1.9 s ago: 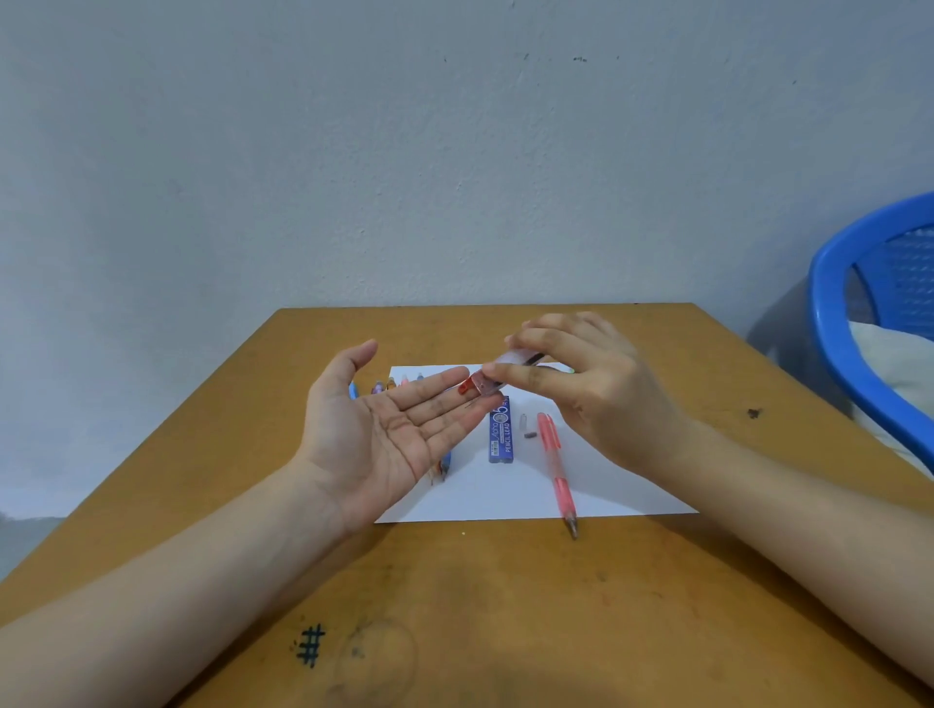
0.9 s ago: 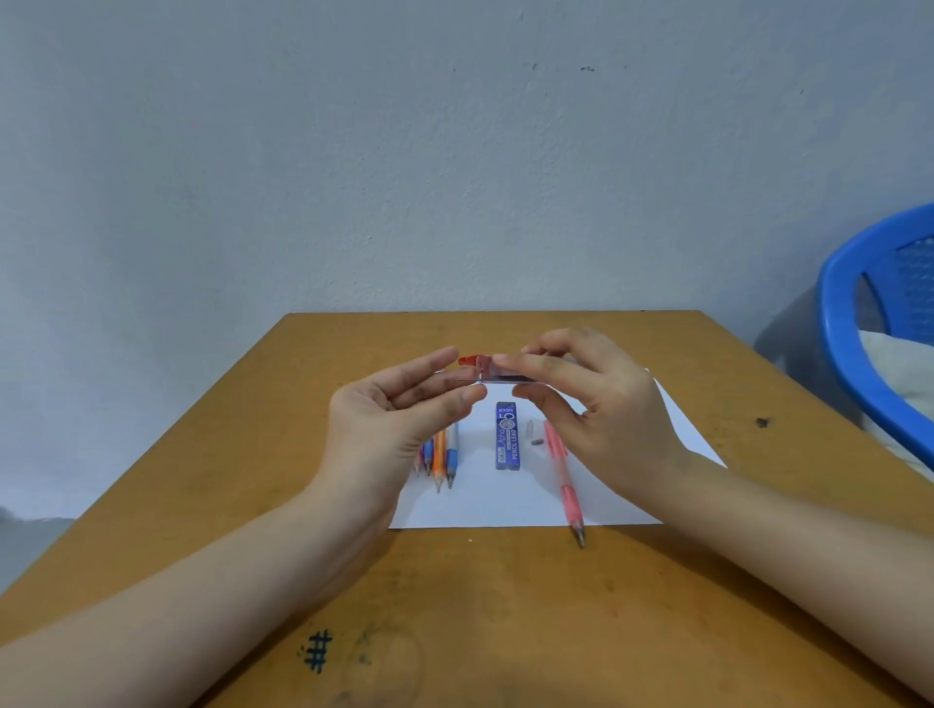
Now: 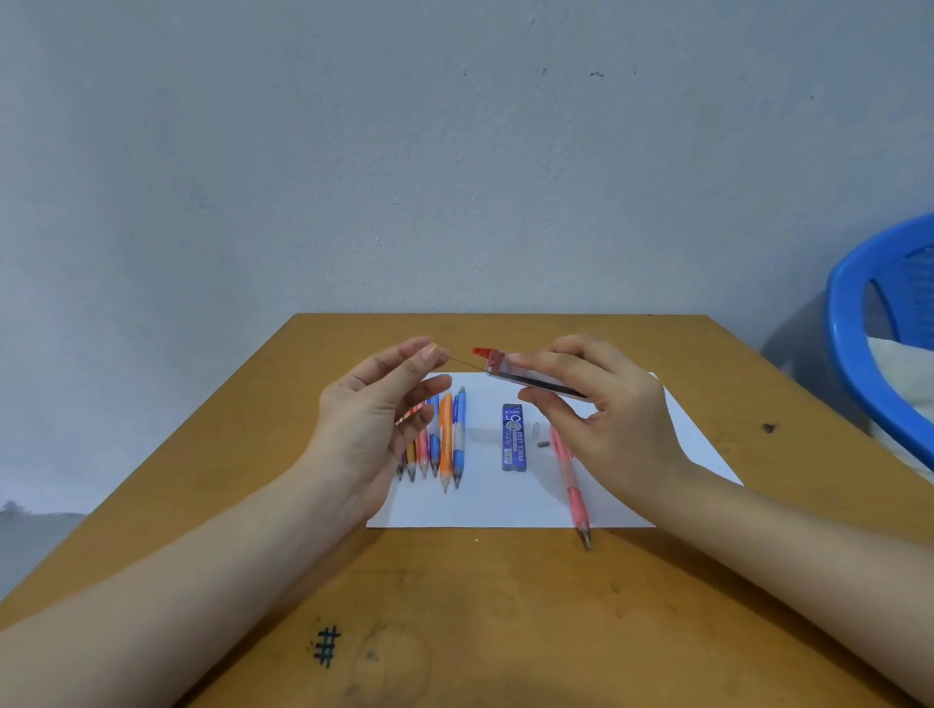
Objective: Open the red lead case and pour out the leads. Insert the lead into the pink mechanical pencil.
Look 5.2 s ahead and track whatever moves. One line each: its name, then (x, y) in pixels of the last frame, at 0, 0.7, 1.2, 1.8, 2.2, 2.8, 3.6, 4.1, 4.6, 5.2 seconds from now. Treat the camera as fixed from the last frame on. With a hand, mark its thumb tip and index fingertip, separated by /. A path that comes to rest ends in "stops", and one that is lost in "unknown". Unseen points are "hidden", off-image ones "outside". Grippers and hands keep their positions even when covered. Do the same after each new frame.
red lead case: (533, 377) (541, 368) (542, 350) (550, 366) (519, 356) (481, 420) stops
thin pencil lead: (464, 362) hidden hidden (438, 370) (435, 372) (429, 374) (429, 383) (436, 387) (440, 381) (449, 389)
pink mechanical pencil: (571, 483) (571, 483) (571, 483) (571, 483) (571, 483) (571, 483) (571, 483) (571, 483) (571, 483) (572, 457)
left hand: (440, 355)/(434, 339) (429, 353)/(435, 327) (443, 365)/(448, 336) (437, 360)/(442, 336) (433, 360)/(438, 335) (430, 355)/(435, 330) (427, 354)/(432, 334) (416, 347)/(424, 335) stops
right hand: (530, 380)/(518, 347) (534, 379)/(525, 322) (530, 377)/(537, 294) (543, 359)/(540, 313) (514, 343)/(510, 293) (468, 404)/(453, 383) (463, 395)/(459, 372) (521, 422)/(517, 372) (538, 456)/(545, 392) (559, 434)/(548, 402)

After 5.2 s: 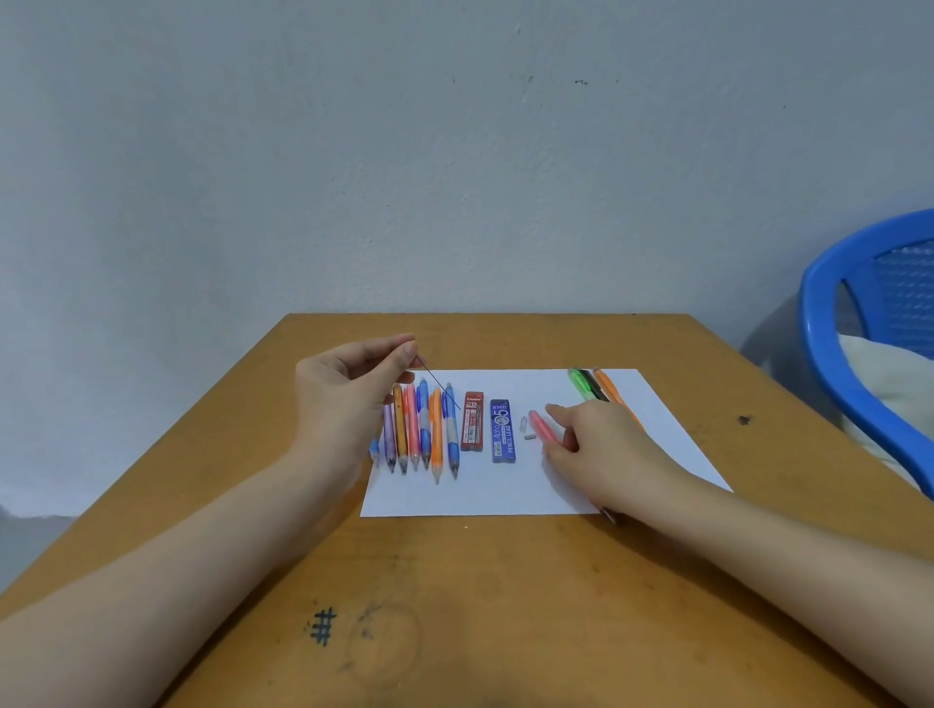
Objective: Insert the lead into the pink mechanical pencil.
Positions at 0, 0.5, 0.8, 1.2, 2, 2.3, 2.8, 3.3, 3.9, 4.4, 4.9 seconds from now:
thin pencil lead: (439, 384) (441, 374) (443, 372) (453, 372) (459, 372) (459, 371) (460, 372) (469, 374) hidden hidden hidden
pink mechanical pencil: (558, 448) (553, 408) (545, 405) (543, 411) (542, 411) (543, 410) (543, 410) (535, 411) (531, 412) (518, 411) (478, 427)
left hand: (407, 343)/(412, 336) (402, 337)/(408, 333) (397, 337)/(407, 333) (400, 339)/(409, 335) (414, 343)/(420, 338) (416, 347)/(420, 341) (421, 349)/(423, 344) (449, 367)/(455, 349) (467, 385)/(476, 346) (479, 382)/(480, 349) (463, 367)/(464, 330)
right hand: (545, 427)/(535, 397) (542, 390)/(518, 369) (532, 396)/(510, 374) (532, 402)/(508, 375) (527, 405)/(506, 375) (527, 406)/(509, 376) (524, 405)/(508, 374) (521, 409)/(502, 378) (519, 410)/(500, 378) (516, 415)/(489, 373) (499, 416)/(495, 387)

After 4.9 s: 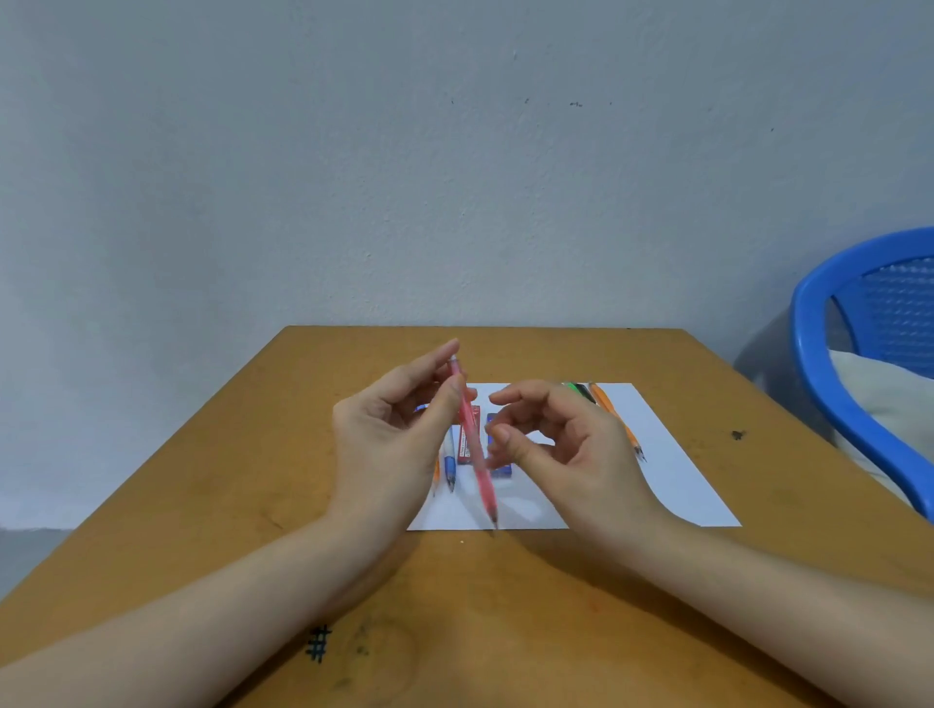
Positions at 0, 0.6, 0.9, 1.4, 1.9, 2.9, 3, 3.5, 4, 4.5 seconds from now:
pink mechanical pencil: (474, 442) (430, 368) (435, 373) (439, 430) (444, 441) (442, 444) (441, 440) (433, 428) (428, 419) (431, 420)
small pencil eraser plug: (525, 451) (525, 451) (524, 451) (516, 414) (507, 421) (504, 431) (503, 425) (491, 409) hidden hidden
clear pencil cap: (518, 439) (518, 439) (518, 439) (518, 439) (518, 439) hidden hidden hidden hidden (510, 418)
left hand: (460, 382)/(461, 346) (428, 361)/(434, 318) (442, 368)/(450, 336) (479, 416)/(490, 398) (487, 432)/(498, 414) (488, 442)/(494, 428) (488, 437)/(494, 423) (474, 419)/(482, 404) (466, 410)/(469, 392) (469, 415)/(473, 398)
right hand: (495, 431)/(491, 402) (530, 436)/(521, 437) (523, 438)/(522, 448) (526, 403)/(520, 410) (521, 406)/(515, 414) (514, 413)/(517, 419) (516, 410)/(514, 414) (511, 411)/(496, 398) (511, 432)/(504, 413) (514, 417)/(507, 418)

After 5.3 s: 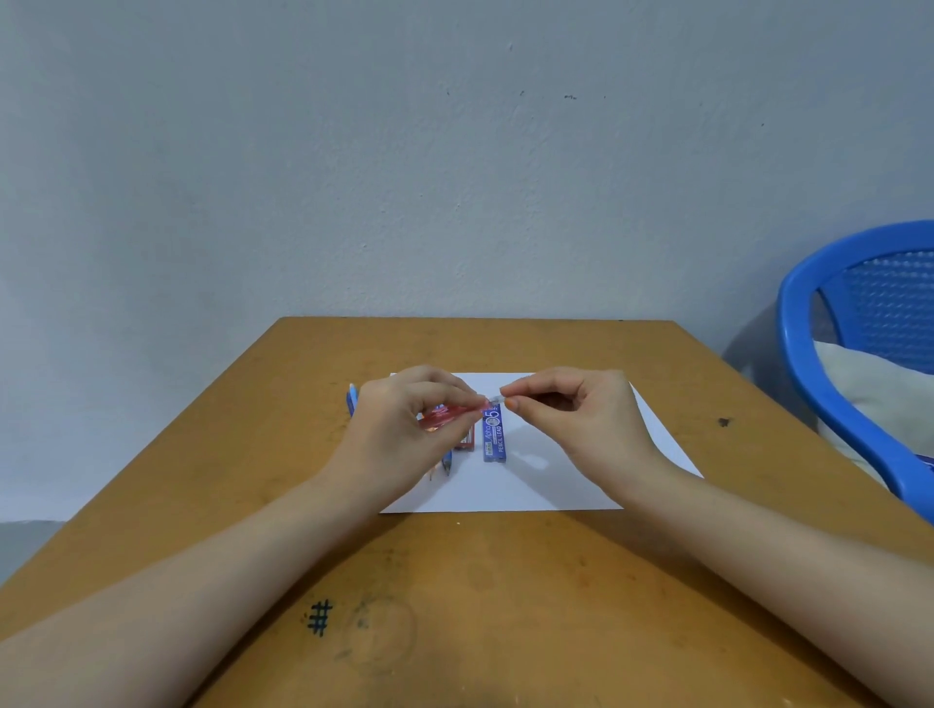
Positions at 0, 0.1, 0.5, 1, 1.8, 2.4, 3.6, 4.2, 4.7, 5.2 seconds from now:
pink mechanical pencil: (433, 419) (432, 420) (432, 418) (437, 425) (499, 391) (556, 407) (583, 426) (583, 427) (560, 413) (538, 369)
left hand: (474, 412)/(483, 399) (474, 410)/(480, 398) (480, 408)/(483, 395) (483, 415)/(492, 400) (475, 415)/(489, 389) (513, 427)/(535, 472) (515, 407)/(561, 518) (512, 405)/(561, 518) (524, 456)/(543, 505) (510, 431)/(527, 466)
right hand: (509, 399)/(503, 392) (513, 394)/(508, 386) (513, 394)/(508, 388) (508, 403)/(505, 392) (550, 356)/(537, 355) (588, 331)/(579, 360) (610, 348)/(627, 395) (607, 350)/(625, 396) (606, 329)/(592, 374) (531, 368)/(502, 356)

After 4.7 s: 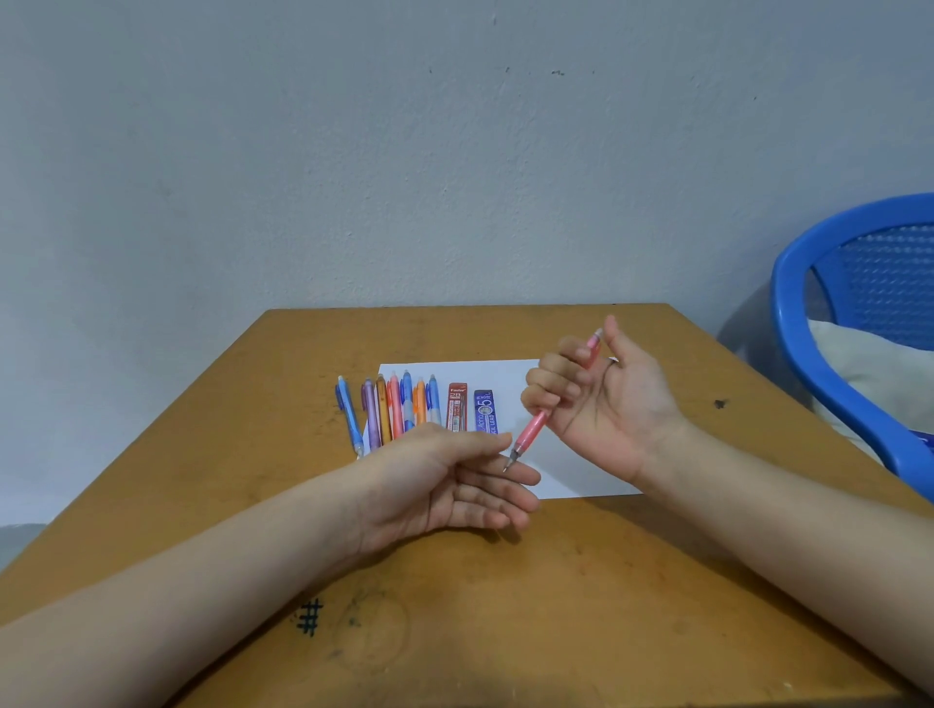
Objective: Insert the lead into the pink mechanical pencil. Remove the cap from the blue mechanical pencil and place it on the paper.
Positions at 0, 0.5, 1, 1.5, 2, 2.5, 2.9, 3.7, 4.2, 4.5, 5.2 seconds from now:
pink mechanical pencil: (553, 400) (530, 355) (615, 354) (624, 383) (613, 392) (604, 379) (596, 368) hidden hidden hidden hidden
blue mechanical pencil: (433, 401) (433, 401) (433, 401) (433, 401) (433, 401) (433, 401) (433, 401) (434, 394) (438, 363) (450, 364) (446, 356)
left hand: (517, 445)/(538, 494) (501, 419)/(520, 455) (452, 397)/(461, 375) (435, 407)/(416, 365) (435, 406)/(418, 367) (418, 388)/(405, 357) (402, 390)/(384, 357) (410, 393)/(388, 359) (425, 358)/(438, 335) (455, 384)/(456, 335) (443, 375)/(446, 338)
right hand: (598, 313)/(585, 359) (522, 354)/(492, 343) (596, 346)/(600, 355) (615, 380)/(616, 387) (608, 384)/(605, 367) (554, 355)/(535, 362) (422, 403)/(419, 358) (428, 373)/(419, 334) (480, 323)/(476, 303) (503, 344)/(496, 319) (522, 332)/(510, 326)

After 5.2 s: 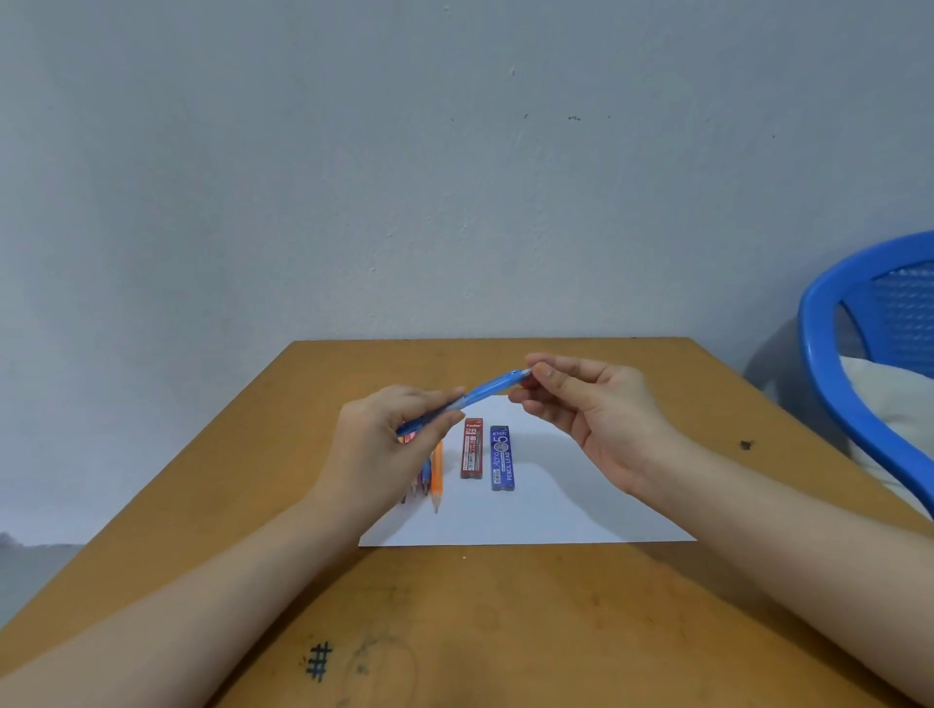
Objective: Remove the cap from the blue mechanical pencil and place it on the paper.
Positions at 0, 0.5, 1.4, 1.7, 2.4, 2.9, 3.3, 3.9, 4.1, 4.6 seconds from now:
blue mechanical pencil: (455, 404) (428, 395) (444, 407) (451, 412) (449, 413) (443, 410) (445, 410) (453, 407) (465, 415) (517, 427)
translucent gray pencil cap: (533, 369) (527, 430) (534, 458) stops
small pale pencil eraser: hidden (496, 357) (518, 381) (527, 392) (541, 390) (547, 463) (542, 472) stops
left hand: (456, 413)/(461, 376) (432, 400)/(437, 370) (445, 412)/(456, 382) (449, 418)/(462, 389) (446, 417)/(458, 391) (442, 412)/(453, 385) (445, 413)/(454, 388) (453, 413)/(460, 383) (466, 422)/(472, 393) (511, 446)/(511, 425)
right hand: (536, 371)/(524, 365) (524, 426)/(518, 424) (528, 408)/(521, 389) (527, 392)/(525, 383) (545, 383)/(540, 387) (550, 453)/(545, 455) (538, 466)/(542, 465) (529, 391)/(525, 376) (522, 383)/(525, 363) (532, 372)/(543, 359)

